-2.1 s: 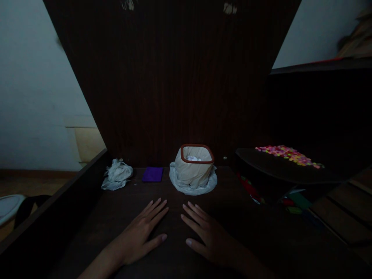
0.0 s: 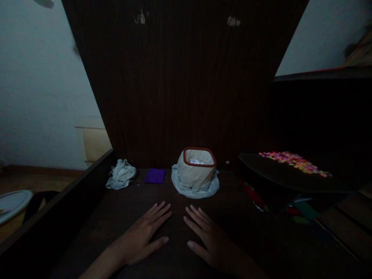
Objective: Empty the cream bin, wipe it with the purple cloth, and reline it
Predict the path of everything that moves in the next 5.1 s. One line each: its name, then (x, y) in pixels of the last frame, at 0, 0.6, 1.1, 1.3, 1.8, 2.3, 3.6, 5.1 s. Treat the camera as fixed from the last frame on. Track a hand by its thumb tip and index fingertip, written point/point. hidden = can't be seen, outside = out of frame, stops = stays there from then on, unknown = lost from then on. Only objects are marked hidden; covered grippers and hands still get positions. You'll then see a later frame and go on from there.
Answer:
cream plastic bin: (196, 173) (196, 173) (196, 173) (195, 173) (194, 175) (190, 190) (178, 220) (172, 221)
brown bin rim ring: (199, 157) (199, 157) (199, 157) (198, 157) (197, 159) (190, 171) (176, 199) (169, 200)
white bin liner bag with paper trash: (195, 177) (195, 177) (195, 177) (195, 178) (193, 180) (191, 196) (178, 228) (172, 231)
left hand: (167, 241)/(174, 213) (167, 241)/(174, 213) (167, 242)/(174, 214) (167, 242)/(174, 214) (170, 209)/(169, 187) (184, 188)/(171, 159) (163, 240)/(157, 170) (168, 235)/(155, 176)
right hand: (190, 246)/(182, 220) (201, 179)/(196, 165) (197, 156)/(200, 146) (195, 159)/(198, 148) (192, 165)/(196, 150) (186, 182)/(192, 157) (194, 227)/(191, 177) (173, 235)/(166, 177)

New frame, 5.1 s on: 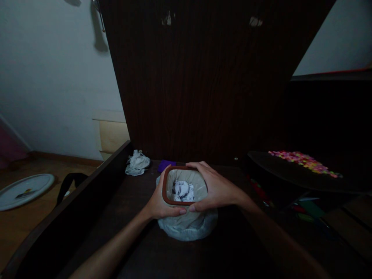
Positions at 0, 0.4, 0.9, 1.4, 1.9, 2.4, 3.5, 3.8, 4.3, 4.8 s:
brown bin rim ring: (185, 185) (186, 183) (186, 181) (193, 167) (238, 186) (242, 208) (246, 211) stops
white bin liner bag with paper trash: (187, 211) (187, 211) (187, 211) (188, 210) (187, 208) (189, 209) (185, 207) (184, 207) (182, 202) (182, 196)
left hand: (186, 212)/(171, 165) (185, 212)/(172, 164) (186, 212)/(174, 166) (185, 213)/(175, 166) (184, 213)/(173, 166) (184, 213)/(172, 165) (154, 209)/(160, 195) (156, 205)/(159, 207) (150, 197)/(151, 199) (142, 195)/(141, 193)
right hand: (190, 212)/(183, 166) (190, 204)/(186, 170) (189, 201)/(189, 170) (194, 193)/(193, 158) (241, 204)/(234, 174) (251, 234)/(233, 194) (219, 213)/(210, 206) (213, 209)/(211, 212) (212, 209)/(211, 214) (225, 197)/(220, 199)

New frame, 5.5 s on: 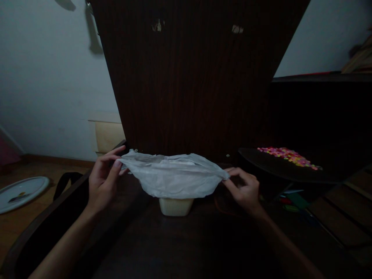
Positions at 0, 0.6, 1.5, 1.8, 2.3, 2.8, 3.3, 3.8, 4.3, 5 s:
white bin liner bag with paper trash: (174, 175) (171, 169) (172, 167) (173, 163) (176, 162) (181, 161) (179, 158) (183, 149) (186, 155) (201, 155)
left hand: (122, 161)/(120, 161) (145, 168)/(141, 164) (149, 190)/(145, 173) (147, 171)/(142, 154) (165, 153)/(163, 142) (185, 159)/(177, 135) (177, 151)/(171, 136) (179, 161)/(182, 142) (175, 151)/(175, 147) (203, 148)/(209, 137)
right hand: (222, 177)/(225, 181) (203, 175)/(203, 174) (204, 176)/(194, 169) (201, 165)/(195, 152) (196, 155)/(190, 145) (193, 149)/(185, 149) (192, 150)/(188, 164) (180, 151)/(179, 142) (196, 144)/(194, 140) (198, 149)/(201, 144)

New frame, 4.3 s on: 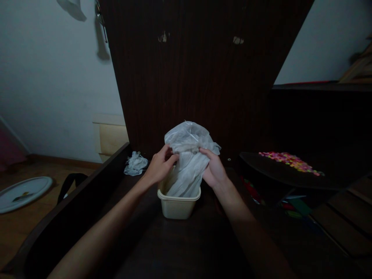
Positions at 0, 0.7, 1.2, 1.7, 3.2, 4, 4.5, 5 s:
white bin liner bag with paper trash: (188, 159) (203, 160) (206, 157) (203, 159) (193, 170) (198, 173) (209, 190) (208, 196)
left hand: (177, 155)/(178, 151) (204, 152)/(211, 142) (211, 177)/(203, 155) (192, 167)/(195, 170) (194, 168)/(200, 163) (194, 174)/(196, 178) (189, 170)/(182, 175) (215, 185)/(205, 187)
right hand: (198, 149)/(196, 144) (200, 153)/(203, 148) (208, 141)/(201, 140) (225, 142)/(227, 138) (203, 168)/(186, 155) (198, 170)/(202, 178) (190, 166)/(192, 176) (192, 163)/(187, 170)

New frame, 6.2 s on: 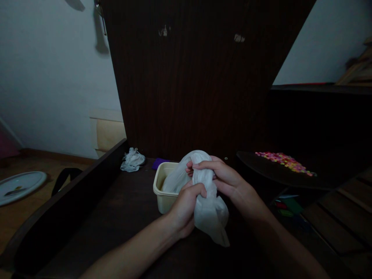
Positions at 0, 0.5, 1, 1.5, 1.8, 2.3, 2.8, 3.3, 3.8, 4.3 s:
white bin liner bag with paper trash: (198, 182) (194, 176) (191, 173) (193, 175) (188, 173) (179, 175) (178, 173) (182, 169) (179, 165) (178, 169)
right hand: (193, 167)/(191, 163) (193, 164)/(200, 156) (194, 166)/(199, 153) (188, 172)/(188, 155) (197, 171)/(192, 157) (184, 180)/(185, 164) (181, 177)/(184, 165) (181, 168)/(185, 161) (177, 171)/(185, 164) (186, 168)/(190, 164)

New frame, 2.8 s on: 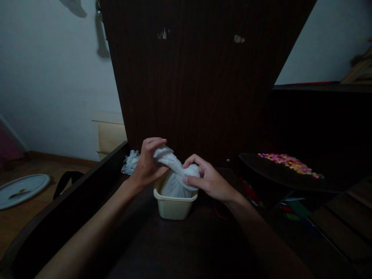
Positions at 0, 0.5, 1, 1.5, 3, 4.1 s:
white bin liner bag with paper trash: (179, 177) (183, 173) (180, 168) (179, 172) (180, 180) (180, 179)
left hand: (171, 159)/(169, 146) (176, 162)/(176, 168) (179, 167)/(179, 151) (179, 152)/(168, 141) (187, 169)/(188, 173) (180, 163)/(181, 165)
right hand: (182, 181)/(185, 168) (182, 171)/(186, 165) (178, 174)/(185, 167) (187, 172)/(191, 167) stops

